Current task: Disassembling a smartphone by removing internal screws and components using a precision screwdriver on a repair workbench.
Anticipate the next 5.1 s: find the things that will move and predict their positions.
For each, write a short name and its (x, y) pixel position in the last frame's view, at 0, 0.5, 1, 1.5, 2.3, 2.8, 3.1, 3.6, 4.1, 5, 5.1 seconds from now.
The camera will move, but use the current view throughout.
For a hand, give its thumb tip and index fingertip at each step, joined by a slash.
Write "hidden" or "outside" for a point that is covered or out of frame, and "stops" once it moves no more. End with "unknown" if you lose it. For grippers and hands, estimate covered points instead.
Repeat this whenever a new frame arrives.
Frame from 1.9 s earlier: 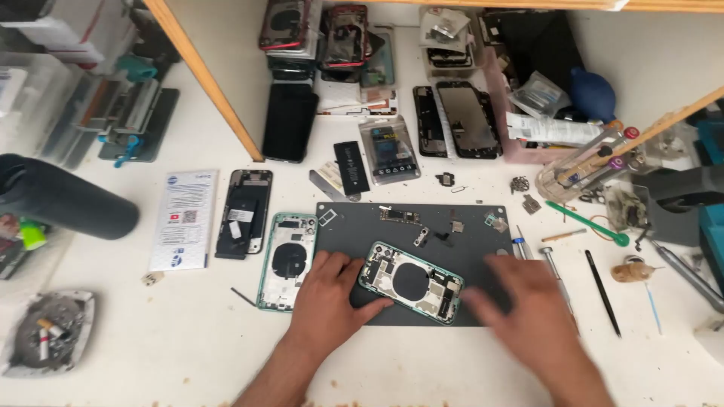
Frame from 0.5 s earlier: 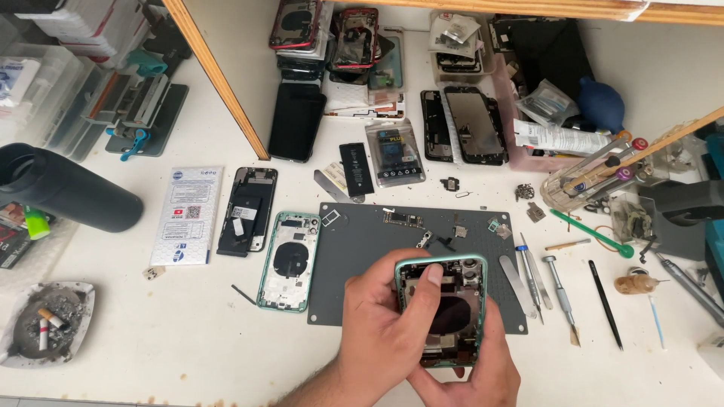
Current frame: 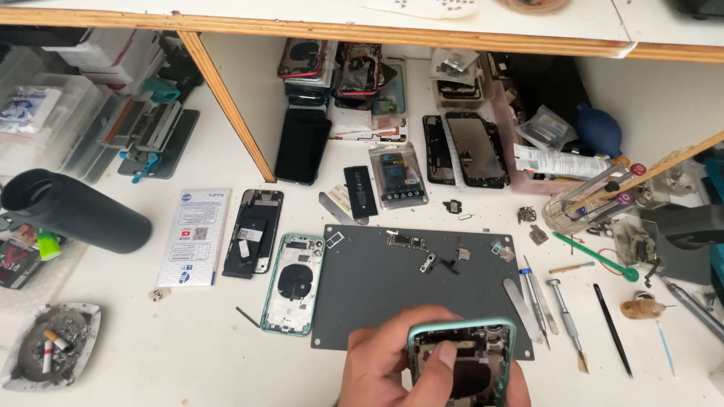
green phone housing with internal components: (462, 375) (456, 361) (425, 314) (401, 290) stops
silver precision screwdriver: (567, 318) (567, 318) (567, 318) (567, 309) (491, 277) (438, 272) (439, 271) (437, 268) (435, 268) (419, 268) (419, 268)
left hand: (448, 353)/(456, 323) (445, 322)/(454, 318) (417, 266)/(428, 273) (393, 250)/(377, 277) (402, 256)/(398, 277) (399, 255)/(403, 273) (400, 255)/(406, 270) stops
right hand: (403, 352)/(468, 291) (390, 355)/(458, 286) (471, 342)/(492, 288) (569, 322)/(569, 325) (471, 285)/(493, 260) (435, 284)/(464, 272) (435, 278)/(462, 269) (436, 279)/(461, 269) (435, 279)/(460, 273) (434, 280)/(444, 279) (434, 280)/(444, 279)

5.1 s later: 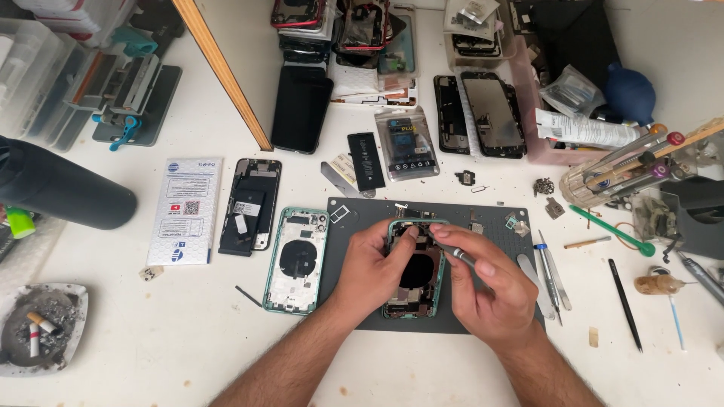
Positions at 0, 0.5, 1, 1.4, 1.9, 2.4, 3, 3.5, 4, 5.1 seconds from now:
silver precision screwdriver: (462, 254) (461, 255) (459, 256) (457, 255) (455, 253) (456, 257) (455, 258) (454, 258) (452, 260) (591, 263)
left hand: (413, 230)/(421, 243) (414, 230)/(416, 249) (415, 232)/(410, 255) (414, 231)/(410, 254) (414, 232)/(414, 252) (414, 231)/(410, 254) (417, 232)/(411, 254) (417, 232)/(406, 256) (416, 232)/(405, 257) (408, 227)/(405, 248)
right hand: (457, 259)/(478, 262) (459, 262)/(481, 265) (453, 259)/(478, 270) (456, 259)/(488, 269) (454, 259)/(481, 268) (456, 263)/(474, 272) (459, 263)/(474, 273) (455, 262)/(474, 273) (453, 264)/(472, 278) (593, 274)/(589, 262)

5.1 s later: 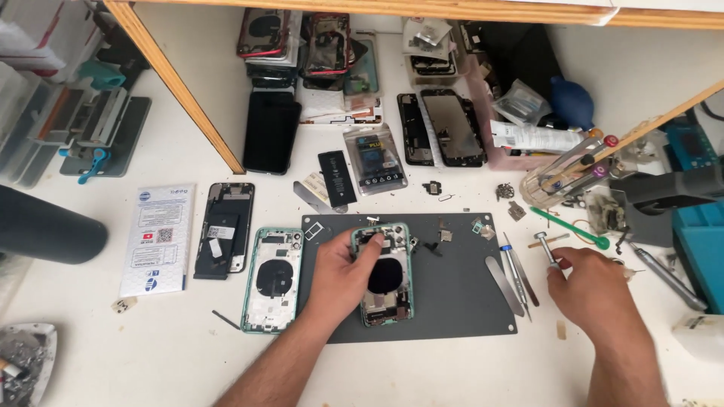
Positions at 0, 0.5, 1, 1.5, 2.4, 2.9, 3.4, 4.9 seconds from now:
green phone housing with internal components: (385, 275) (379, 262) (379, 260) (396, 259) (397, 260) (397, 260) (397, 260) (397, 271)
small metal bracket with black flex cable: (413, 243) (413, 243) (415, 249) (432, 229) (380, 228) stops
left hand: (379, 237)/(377, 258) (357, 249)/(362, 214) (357, 246)/(357, 217) (380, 252)/(381, 227) (377, 252)/(381, 219) (379, 252)/(380, 221) (376, 244)/(383, 220) (372, 239)/(383, 221)
right hand: (557, 269)/(553, 259) (446, 253)/(439, 233) (428, 252)/(425, 242) (446, 232)/(445, 229) (405, 229)/(397, 227) (403, 227)/(396, 224) (405, 228)/(393, 225) (399, 233)/(383, 233)

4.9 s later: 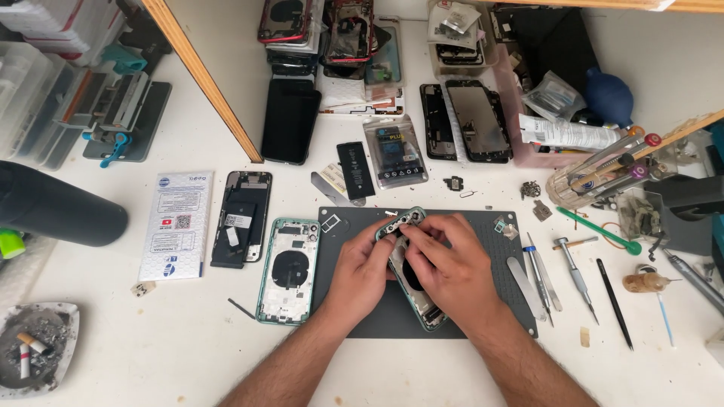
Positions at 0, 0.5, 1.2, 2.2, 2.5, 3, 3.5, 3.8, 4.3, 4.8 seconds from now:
left hand: (390, 235)/(402, 216) (391, 236)/(403, 217) (397, 240)/(405, 220) (394, 240)/(406, 229) (393, 241)/(407, 235) (394, 240)/(406, 247) (396, 242)/(405, 250) (395, 242)/(404, 251) (394, 240)/(404, 250) (396, 242)/(408, 243)
right hand: (419, 231)/(403, 230) (422, 229)/(406, 229) (425, 227)/(414, 223) (424, 229)/(407, 224) (422, 230)/(406, 227) (425, 230)/(413, 225) stops

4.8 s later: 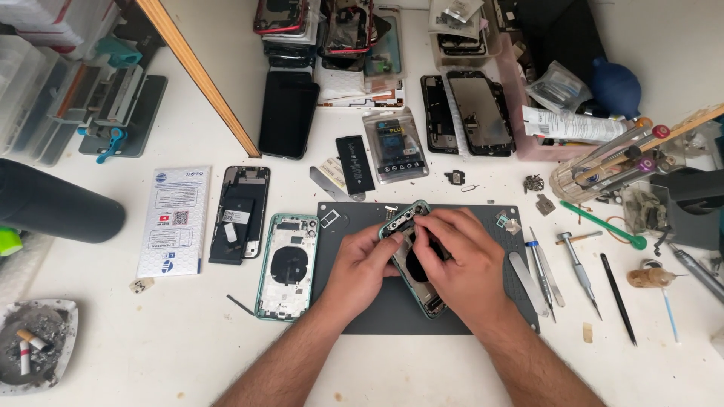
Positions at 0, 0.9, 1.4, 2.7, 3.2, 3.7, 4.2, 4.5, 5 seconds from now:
green phone housing with internal components: (416, 261) (417, 265) (413, 276) stops
small metal bracket with black flex cable: (400, 220) (437, 233) (473, 250) (385, 255) stops
left hand: (395, 238)/(407, 239) (396, 284)/(378, 227) (389, 297)/(363, 245) (388, 292)/(370, 268) (387, 289)/(372, 275) (386, 288)/(373, 275) (380, 284)/(372, 281) (380, 286)/(379, 269) (381, 288)/(382, 269)
right hand: (423, 223)/(415, 218) (448, 236)/(450, 221) (475, 265)/(466, 260) (396, 250)/(394, 246) (393, 251)/(391, 247) (393, 252)/(389, 249) (391, 254)/(386, 250) stops

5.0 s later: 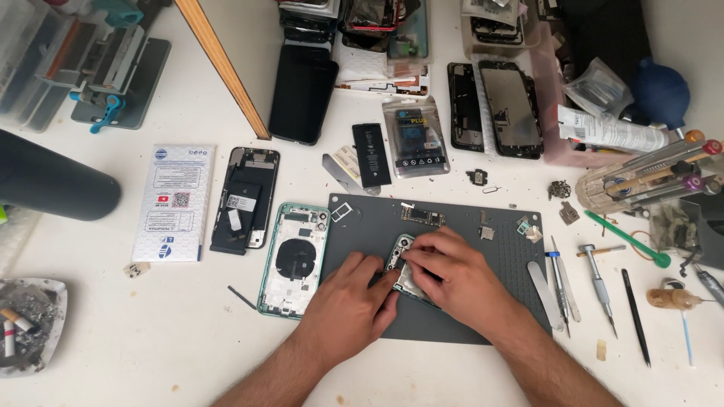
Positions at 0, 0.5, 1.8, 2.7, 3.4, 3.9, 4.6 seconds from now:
left hand: (394, 292)/(396, 272) (393, 291)/(395, 269) (394, 292)/(395, 266) (391, 286)/(384, 267) (387, 284)/(377, 274) stops

